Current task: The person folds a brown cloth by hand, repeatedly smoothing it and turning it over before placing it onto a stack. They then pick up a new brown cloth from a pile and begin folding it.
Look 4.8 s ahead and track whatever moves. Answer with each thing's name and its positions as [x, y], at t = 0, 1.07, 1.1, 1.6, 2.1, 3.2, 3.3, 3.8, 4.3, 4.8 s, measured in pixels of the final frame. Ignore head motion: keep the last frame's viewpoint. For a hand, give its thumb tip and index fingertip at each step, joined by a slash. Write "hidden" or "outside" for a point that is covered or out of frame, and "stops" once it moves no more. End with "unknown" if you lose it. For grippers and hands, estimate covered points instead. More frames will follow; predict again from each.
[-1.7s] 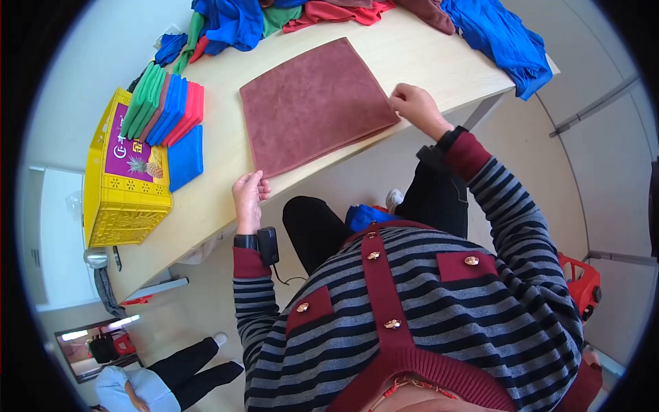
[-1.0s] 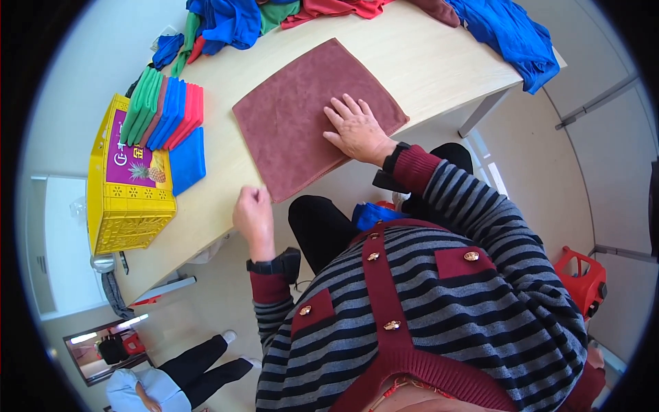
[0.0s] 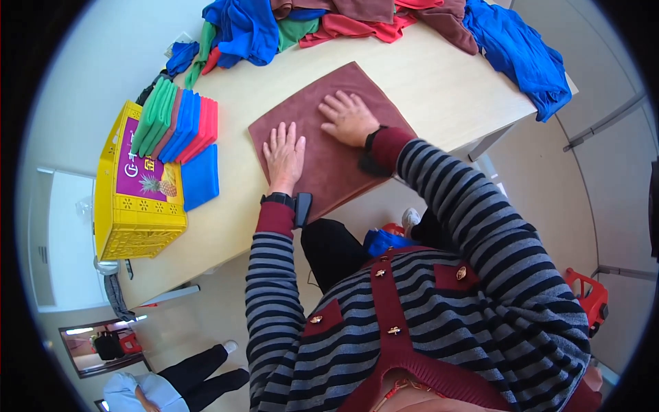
brown cloth: [332, 138] [332, 138] [332, 138] [332, 138] [332, 138] [326, 124] [332, 121] [331, 123] [321, 123] [327, 129]
left hand: [304, 138]/[291, 121] [284, 129]/[268, 117] [283, 130]/[267, 119] [268, 147]/[250, 138] [301, 176]/[284, 152] [264, 191]/[262, 185] [254, 165]/[253, 162] [261, 130]/[255, 129] [263, 156]/[250, 150] [270, 167]/[259, 161]
right hand: [324, 126]/[323, 101] [343, 94]/[346, 76] [346, 95]/[350, 76] [372, 103]/[374, 84] [336, 137]/[328, 108] [414, 117]/[406, 113] [403, 94]/[397, 92] [382, 81]/[388, 76] [385, 97]/[388, 86] [393, 100]/[393, 90]

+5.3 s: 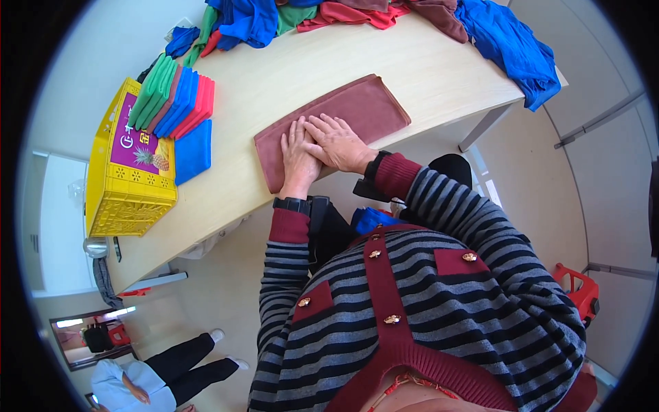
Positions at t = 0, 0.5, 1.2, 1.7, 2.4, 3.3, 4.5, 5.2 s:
left hand: [322, 140]/[309, 118] [293, 141]/[275, 125] [290, 146]/[272, 132] [293, 149]/[275, 137] [314, 143]/[299, 128] [321, 139]/[307, 123] [307, 149]/[292, 132] [314, 146]/[297, 131]
right hand: [308, 145]/[308, 120] [355, 106]/[356, 83] [370, 112]/[373, 91] [337, 130]/[335, 110] [325, 140]/[323, 117] [327, 142]/[323, 119] [374, 120]/[377, 99] [373, 123]/[369, 101]

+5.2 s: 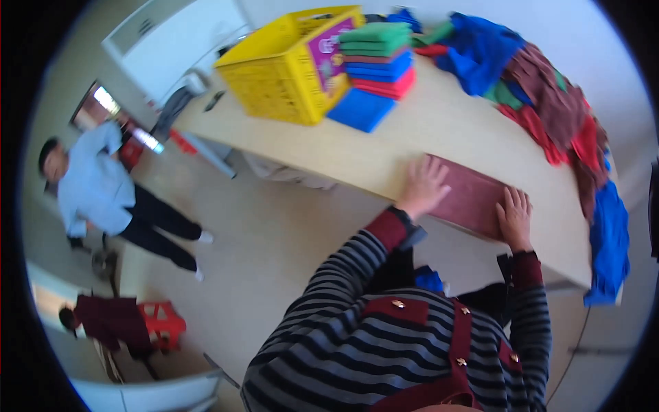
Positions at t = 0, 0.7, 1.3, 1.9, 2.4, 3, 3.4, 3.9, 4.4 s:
brown cloth: [473, 199] [473, 199] [473, 199] [471, 201] [469, 196] [487, 200] [486, 199] [479, 197] [479, 197]
left hand: [449, 187]/[444, 166] [444, 184]/[437, 162] [434, 179]/[423, 173] [429, 169]/[433, 167] [434, 151]/[438, 150] [509, 192]/[504, 191] [512, 196]/[502, 197] [474, 206]/[480, 188] [473, 211]/[477, 186]
right hand: [498, 205]/[507, 187] [495, 198]/[503, 182] [520, 220]/[530, 205] [474, 201]/[486, 184] [456, 198]/[465, 181] [454, 237]/[461, 219] [455, 243]/[457, 225] [462, 245]/[465, 224] [472, 195]/[481, 180]

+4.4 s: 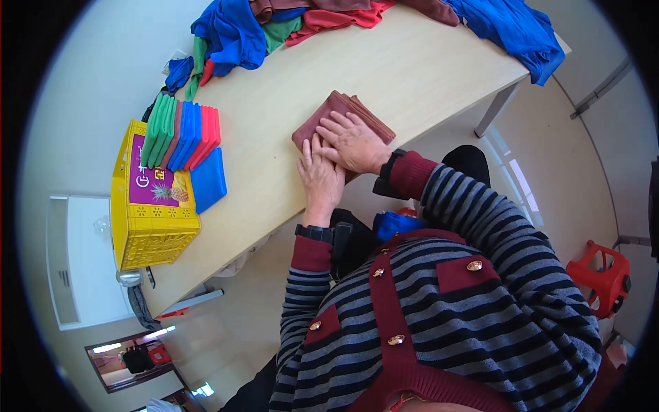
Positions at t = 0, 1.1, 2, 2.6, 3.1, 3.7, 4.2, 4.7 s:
left hand: [342, 156]/[324, 134] [349, 160]/[327, 138] [345, 180]/[335, 159] [343, 178]/[331, 158] [330, 143]/[314, 126] [330, 149]/[308, 132] [328, 160]/[305, 142] [346, 157]/[323, 136]
right hand: [324, 150]/[320, 128] [329, 133]/[327, 110] [321, 158]/[316, 134] [346, 121]/[344, 100] [328, 134]/[325, 112] [339, 121]/[338, 99] [350, 119]/[347, 97] [335, 137]/[329, 117]

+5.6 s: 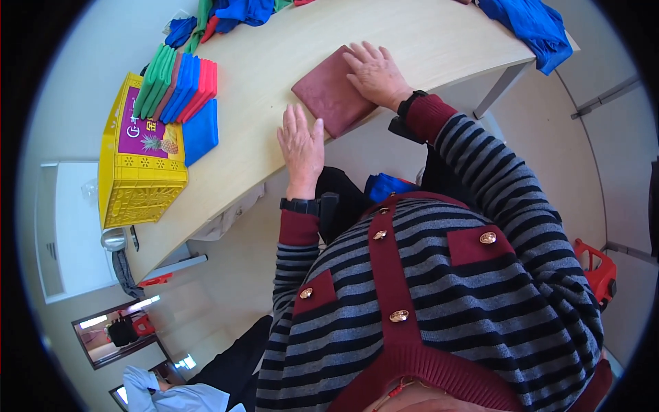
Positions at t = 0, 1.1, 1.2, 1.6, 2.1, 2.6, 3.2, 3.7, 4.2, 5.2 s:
brown cloth: [337, 92] [337, 92] [337, 92] [337, 92] [337, 92] [337, 92] [294, 162] [179, 130] [196, 132] [193, 132]
left hand: [324, 121]/[298, 104] [344, 115]/[322, 93] [344, 115]/[322, 93] [349, 126]/[323, 104] [331, 121]/[308, 102] [323, 146]/[309, 137] [269, 176]/[275, 164] [168, 140]/[174, 134] [186, 139]/[190, 135] [225, 140]/[224, 141]
right hand: [350, 72]/[348, 52] [344, 83]/[346, 58] [342, 84]/[344, 59] [346, 86]/[347, 62] [346, 89]/[344, 64] [347, 92]/[344, 66] [324, 123]/[315, 102] [353, 103]/[346, 83] unknown

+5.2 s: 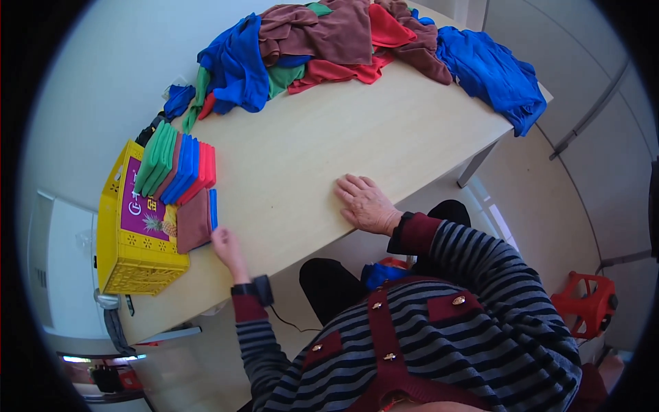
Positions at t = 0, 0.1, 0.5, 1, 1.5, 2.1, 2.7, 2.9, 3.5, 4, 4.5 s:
brown cloth: [329, 33] [329, 33] [329, 33] [329, 33] [315, 25] [300, 181] [314, 231] [348, 215] [352, 190] [322, 178] [352, 179]
left hand: [220, 236]/[218, 235] [258, 231]/[257, 230] [288, 239]/[289, 242] [293, 237]/[292, 241] [298, 231]/[295, 236] [314, 235]/[295, 219] [341, 231]/[332, 219] [346, 246]/[336, 236] [280, 252]/[274, 247] [235, 228]/[232, 225] [294, 240]/[293, 235]
right hand: [342, 210]/[335, 189] [345, 207]/[338, 190] [357, 99]/[356, 102] [370, 56]/[368, 58] [365, 60]/[366, 61] [335, 259]/[337, 262] [356, 255]/[357, 261] [343, 256]/[339, 255] [376, 199]/[371, 191] [367, 70]/[366, 66] [300, 240]/[293, 232]

